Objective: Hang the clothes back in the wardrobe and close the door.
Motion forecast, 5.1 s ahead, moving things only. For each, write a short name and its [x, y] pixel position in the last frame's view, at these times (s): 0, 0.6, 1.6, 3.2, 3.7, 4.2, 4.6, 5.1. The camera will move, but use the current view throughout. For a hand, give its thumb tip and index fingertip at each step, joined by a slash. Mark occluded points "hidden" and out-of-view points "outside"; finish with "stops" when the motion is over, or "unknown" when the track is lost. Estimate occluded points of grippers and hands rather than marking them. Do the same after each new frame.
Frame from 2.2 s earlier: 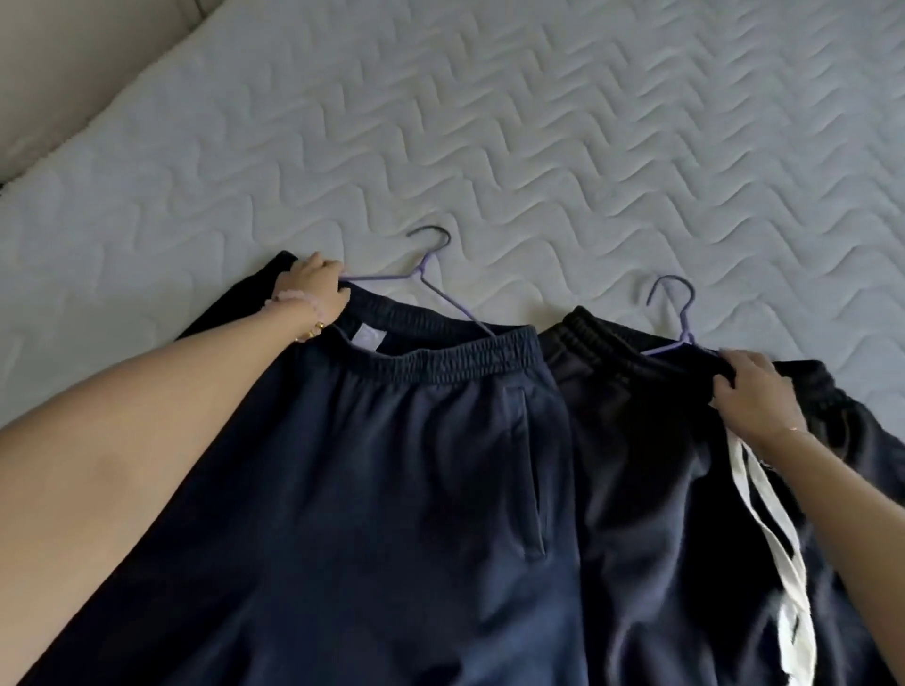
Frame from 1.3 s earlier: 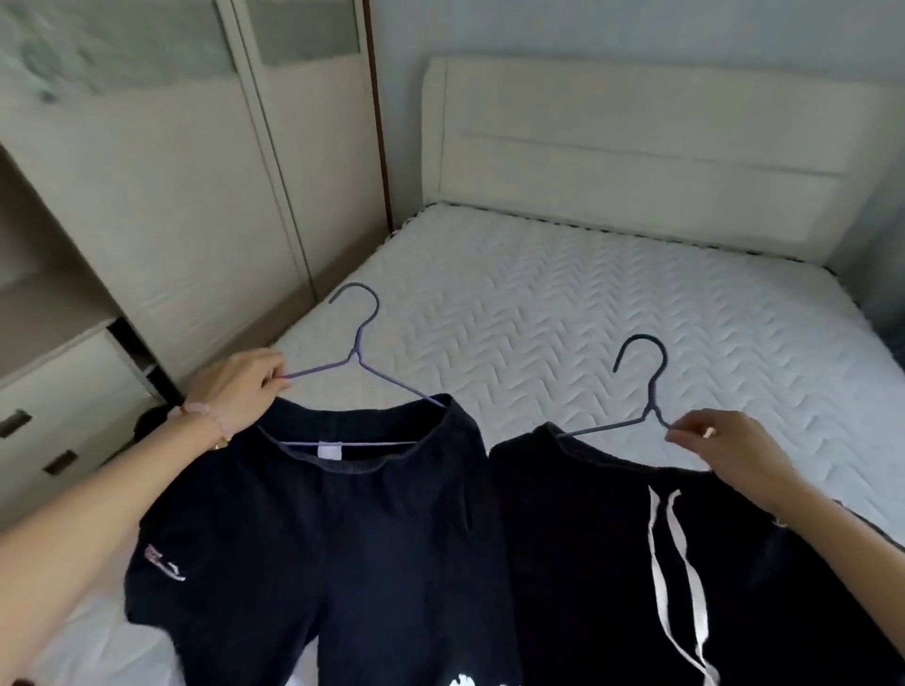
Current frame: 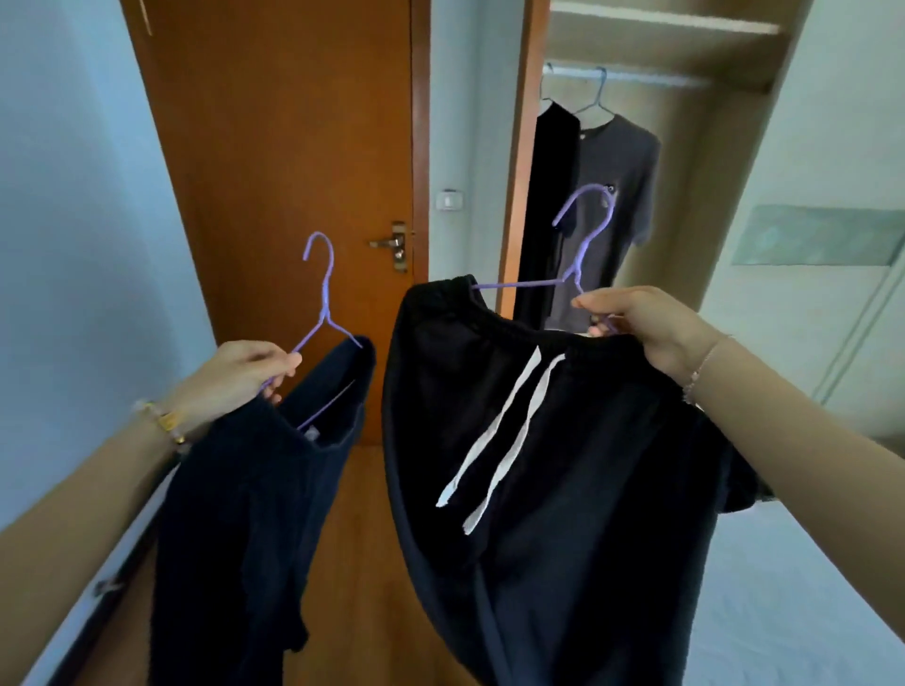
navy shorts on purple hanger: [247, 523] [358, 387] [552, 315] [658, 218] [654, 190] [649, 163] [646, 171] [646, 174]
black drawstring pants on purple hanger: [566, 495] [523, 381] [626, 334] [698, 211] [690, 174] [685, 159] [678, 170] [678, 174]
left hand: [296, 357]/[291, 381] [393, 289]/[386, 298] [565, 261]/[560, 262] [667, 177]/[668, 180] unknown
right hand: [577, 307]/[578, 309] [544, 272]/[548, 277] [633, 262]/[627, 262] [695, 172]/[686, 174] [689, 118]/[683, 117] [683, 97]/[684, 96] [675, 116]/[673, 118] [680, 120]/[677, 122]

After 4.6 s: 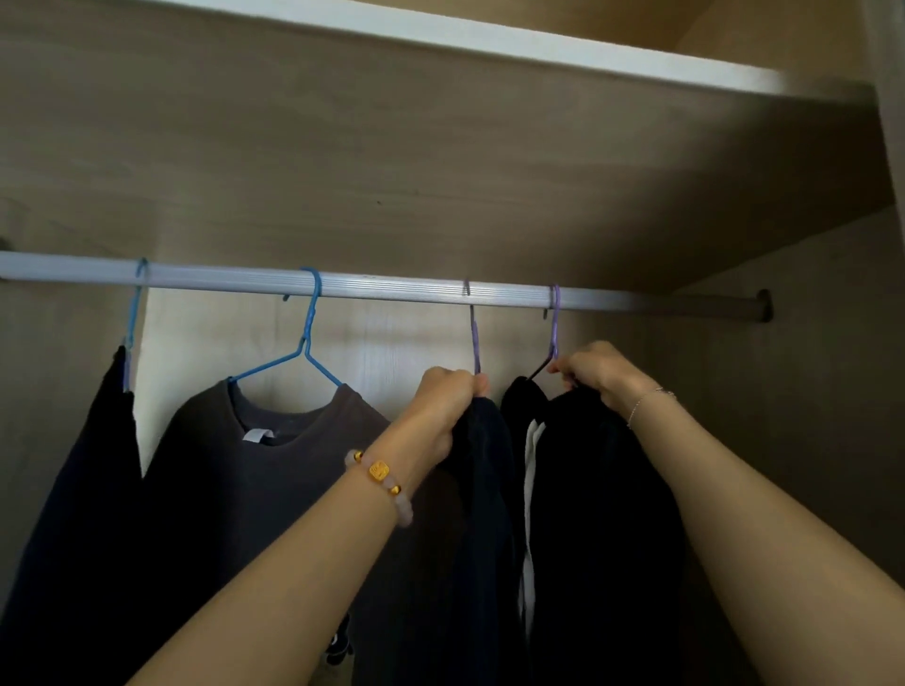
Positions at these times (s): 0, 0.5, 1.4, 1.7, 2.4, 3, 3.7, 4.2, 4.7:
navy shorts on purple hanger: [488, 552] [479, 573] [468, 581] [468, 581] [468, 581] [468, 581] [468, 581] [482, 655] [453, 629]
black drawstring pants on purple hanger: [601, 545] [605, 573] [621, 642] outside stops
gray cat T-shirt on blue hanger: [269, 530] [269, 530] [269, 530] [269, 530] [153, 631] [209, 647] [106, 647] [161, 655] [172, 632]
black T-shirt on blue hanger: [78, 530] [78, 530] [78, 530] [78, 530] outside [12, 618] outside outside outside
left hand: [485, 389]/[486, 391] [492, 385]/[491, 401] [418, 403]/[430, 389] [353, 379]/[382, 365] [75, 403]/[96, 377] outside outside [319, 420]/[328, 421] [246, 434]/[233, 383]
right hand: [554, 374]/[552, 378] [567, 384]/[562, 388] [560, 365]/[556, 336] [488, 346]/[480, 320] [211, 410]/[220, 418] [214, 399]/[265, 383] [161, 387]/[196, 373] [515, 415]/[525, 419] [479, 417]/[479, 419]

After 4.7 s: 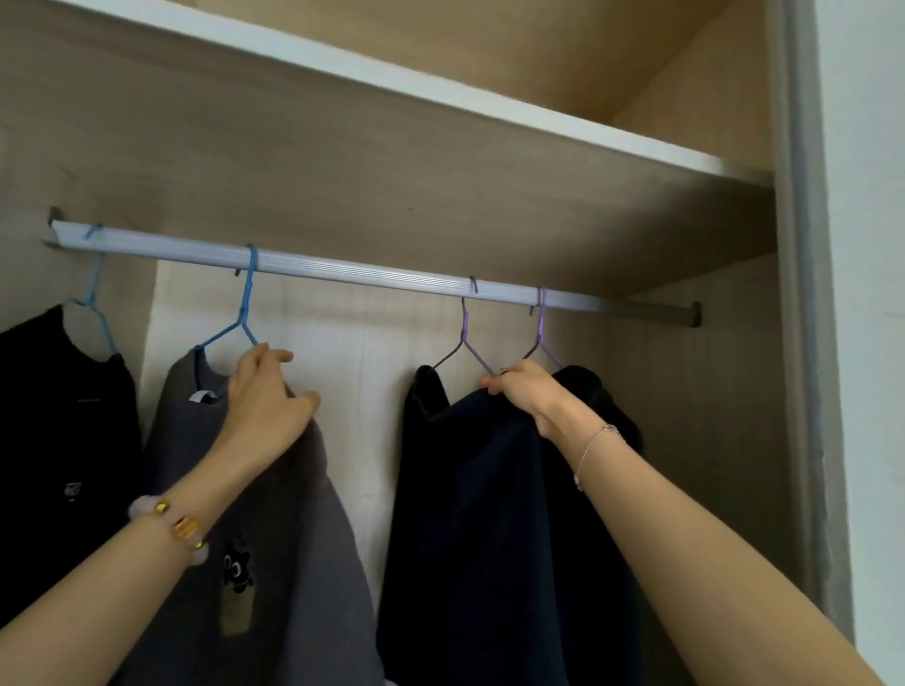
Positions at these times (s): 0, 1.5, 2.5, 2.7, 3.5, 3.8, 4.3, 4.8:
navy shorts on purple hanger: [474, 537] [435, 527] outside outside outside outside outside [590, 539]
black drawstring pants on purple hanger: [601, 552] [601, 552] [601, 552] [601, 552] [528, 592] [507, 595] [482, 559] [455, 526]
gray cat T-shirt on blue hanger: [254, 545] [201, 574] [193, 681] outside [253, 587] stops
left hand: [309, 394]/[292, 354] [257, 379]/[243, 348] [272, 403]/[270, 396] [278, 402]/[274, 400] [671, 538]/[576, 463] [548, 520]/[533, 512] [444, 517]/[439, 497] [399, 497]/[391, 464]
right hand: [489, 389]/[487, 391] [462, 342]/[465, 339] outside outside outside outside [640, 514]/[643, 501] [616, 388]/[627, 399]

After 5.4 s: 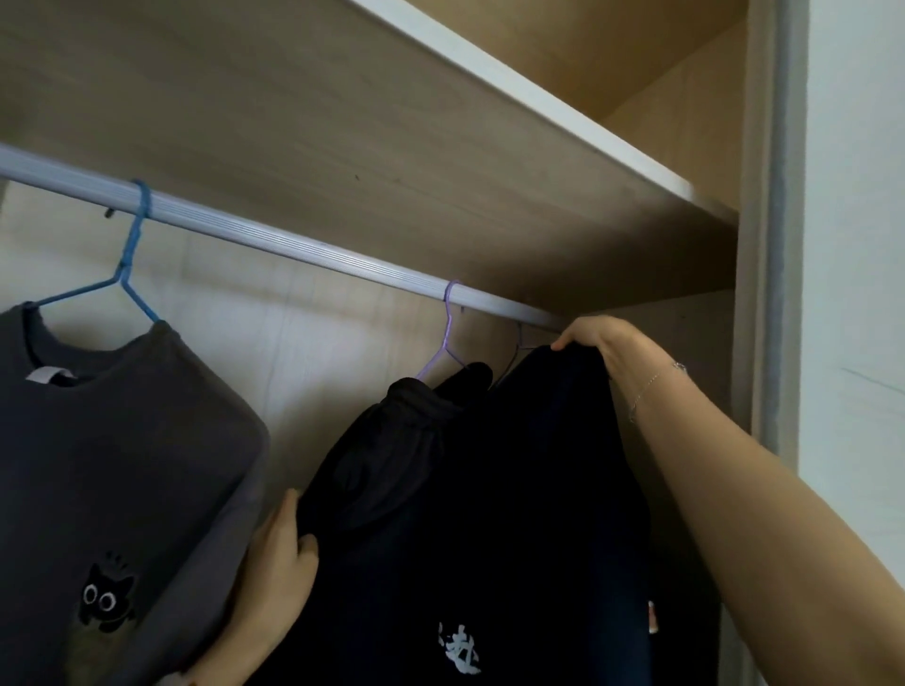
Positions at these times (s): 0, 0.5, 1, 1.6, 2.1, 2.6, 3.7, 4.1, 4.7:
navy shorts on purple hanger: [544, 516] [522, 582] [576, 618] [559, 621] [559, 621] [559, 621] [508, 547] [449, 565] [356, 561]
black drawstring pants on purple hanger: [368, 545] [357, 567] [258, 587] [362, 562] [290, 581] [199, 590] [270, 524] [185, 559] [143, 561]
left hand: [300, 547]/[297, 503] [281, 541]/[296, 508] [154, 485]/[171, 450] [337, 601]/[368, 529] [305, 615]/[335, 512] [202, 633]/[232, 565] [352, 380]/[326, 357] [260, 365]/[285, 350] [237, 368]/[264, 359]
right hand: [550, 346]/[562, 351] [565, 390]/[571, 382] [625, 352]/[618, 350] [360, 364]/[377, 387] [320, 387]/[315, 377] [311, 331]/[312, 351] [554, 398]/[546, 400] [473, 379]/[466, 385] [440, 379]/[429, 378]

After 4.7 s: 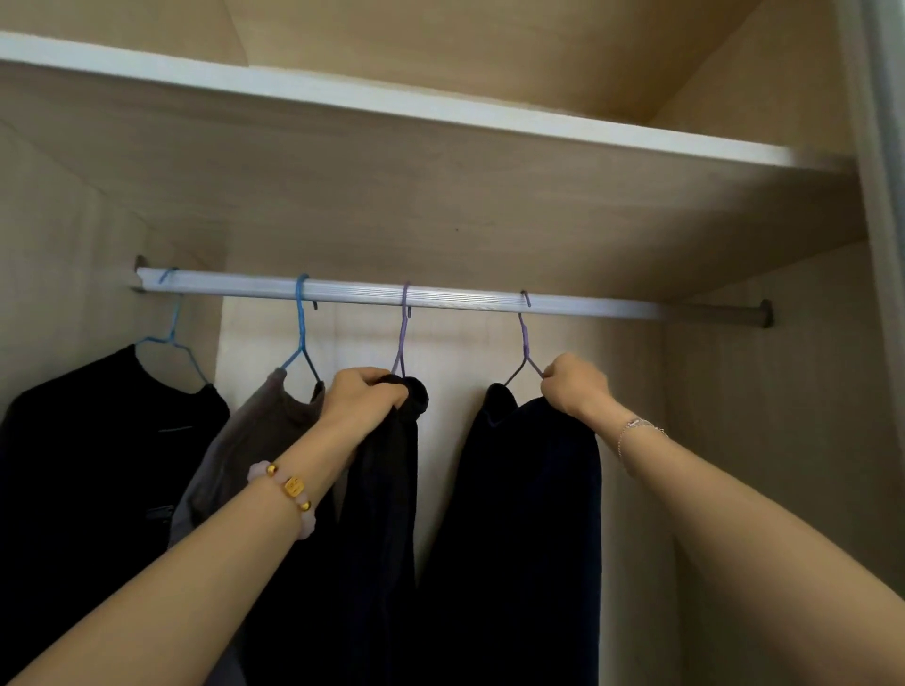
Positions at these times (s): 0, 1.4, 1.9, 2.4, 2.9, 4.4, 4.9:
navy shorts on purple hanger: [516, 545] [542, 527] [566, 514] [571, 526] [558, 532] [577, 671] [577, 671]
black drawstring pants on purple hanger: [371, 545] [399, 521] [387, 667] stops
gray cat T-shirt on blue hanger: [254, 530] [254, 530] [254, 530] [246, 536] [235, 544] outside outside
white sliding wardrobe door: [884, 184] [884, 184] [884, 184] [884, 184] [884, 184] [884, 184] outside
left hand: [400, 402]/[416, 393] [414, 407]/[423, 396] [365, 340]/[362, 308] [259, 382]/[250, 397] [251, 388]/[241, 397] outside outside
right hand: [558, 386]/[547, 387] [577, 388]/[567, 382] [584, 389]/[575, 388] [581, 391]/[575, 387] [571, 390]/[570, 401] outside outside

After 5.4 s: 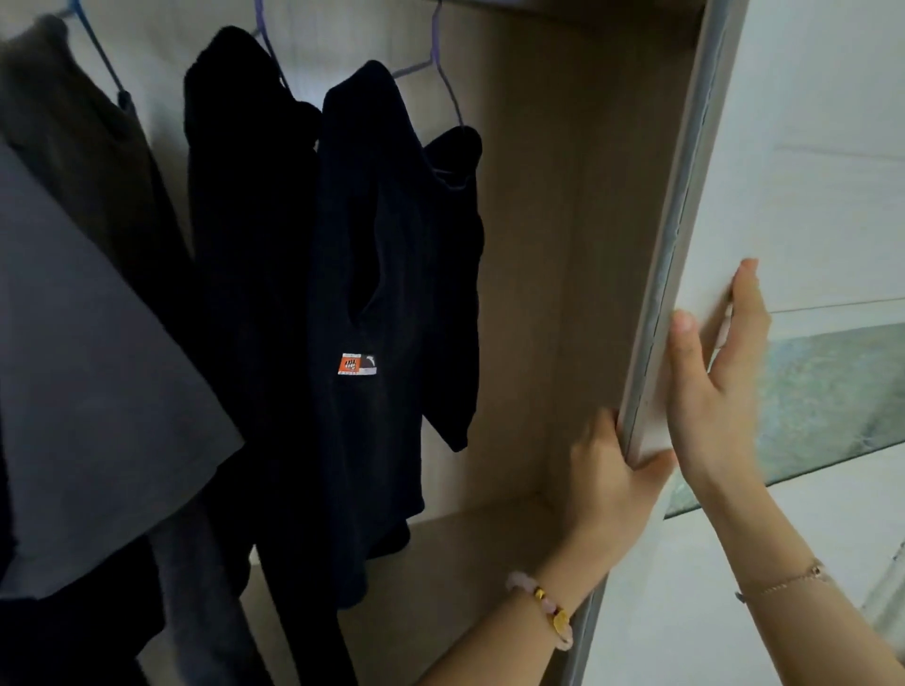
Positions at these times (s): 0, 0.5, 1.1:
white sliding wardrobe door: [785, 339] [555, 311] [163, 270]
left hand: [701, 451]/[647, 427] [447, 524]/[373, 468] outside
right hand: [679, 313]/[744, 263] [356, 371]/[407, 277] outside

